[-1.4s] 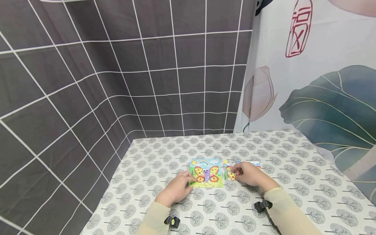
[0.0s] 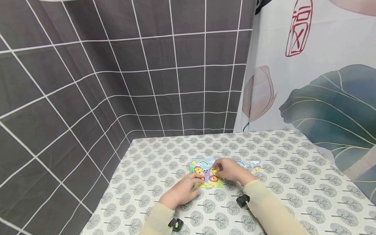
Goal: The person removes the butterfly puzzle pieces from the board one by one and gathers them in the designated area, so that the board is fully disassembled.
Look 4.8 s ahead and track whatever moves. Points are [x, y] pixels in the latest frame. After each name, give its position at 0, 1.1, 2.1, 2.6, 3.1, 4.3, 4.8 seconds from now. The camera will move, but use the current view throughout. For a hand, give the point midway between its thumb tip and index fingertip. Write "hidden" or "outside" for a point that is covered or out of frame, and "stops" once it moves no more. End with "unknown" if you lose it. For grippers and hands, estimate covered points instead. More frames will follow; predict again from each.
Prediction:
purple butterfly-head puzzle piece: [207, 172] [207, 172] [207, 171] [207, 170] [207, 170] [214, 172] [224, 172]
right hand: [217, 173] [211, 173] [211, 173] [212, 169] [212, 170] [219, 171] [229, 172]

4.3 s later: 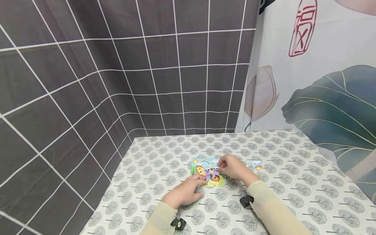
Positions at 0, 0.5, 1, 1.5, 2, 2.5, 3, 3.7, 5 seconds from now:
purple butterfly-head puzzle piece: [215, 171] [225, 172] [233, 173] [241, 175] [244, 176] stops
right hand: [221, 170] [231, 172] [240, 173] [247, 175] [251, 175] [252, 175] [251, 176] [248, 172] [221, 170]

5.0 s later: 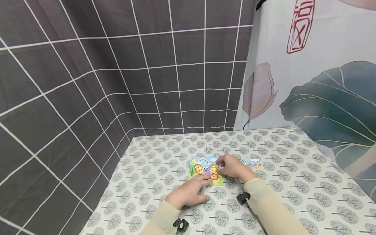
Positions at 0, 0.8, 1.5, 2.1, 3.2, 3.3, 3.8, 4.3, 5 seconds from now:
yellow right-wing puzzle piece: [216, 169] [215, 169] [214, 169] [214, 168] [220, 167] [222, 167] [233, 167] [243, 168] [258, 170]
right hand: [219, 169] [219, 171] [219, 167] [219, 167] [227, 165] [229, 164] [240, 166] [251, 167] [265, 171]

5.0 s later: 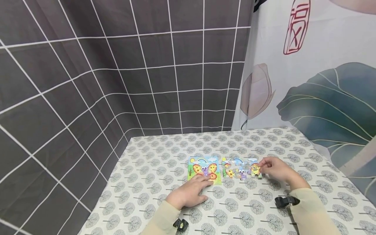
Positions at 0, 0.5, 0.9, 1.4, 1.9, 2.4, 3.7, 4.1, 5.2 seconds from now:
right hand: [262, 170] [265, 172] [264, 172] [260, 171] [241, 171] [220, 172] [201, 180] [200, 179] [201, 176]

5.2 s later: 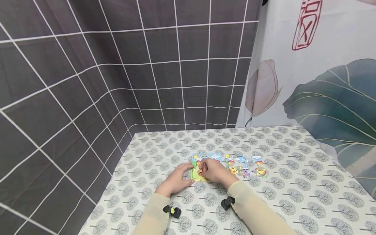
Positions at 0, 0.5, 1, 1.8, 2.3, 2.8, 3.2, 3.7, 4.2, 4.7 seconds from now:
green corner puzzle piece with orange wing: [197, 176] [197, 175] [197, 174] [201, 173] [214, 174] [223, 177] [229, 182] [232, 184] stops
right hand: [204, 173] [203, 173] [204, 173] [207, 173] [220, 174] [229, 178] [235, 181] [238, 185] stops

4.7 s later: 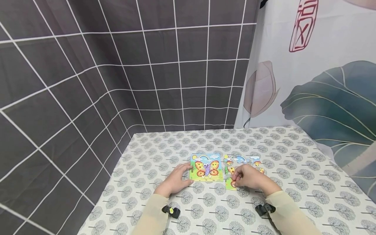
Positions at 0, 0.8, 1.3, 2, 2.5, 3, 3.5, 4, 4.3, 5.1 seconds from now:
yellow-green puzzle piece with purple tail: [207, 177] [207, 177] [207, 177] [207, 177] [206, 176] [206, 175] [206, 175] [206, 175] [206, 175] [218, 175]
right hand: [237, 185] [227, 177] [218, 174] [212, 175] [211, 176] [211, 176] [212, 175] [212, 174] [212, 175] [225, 174]

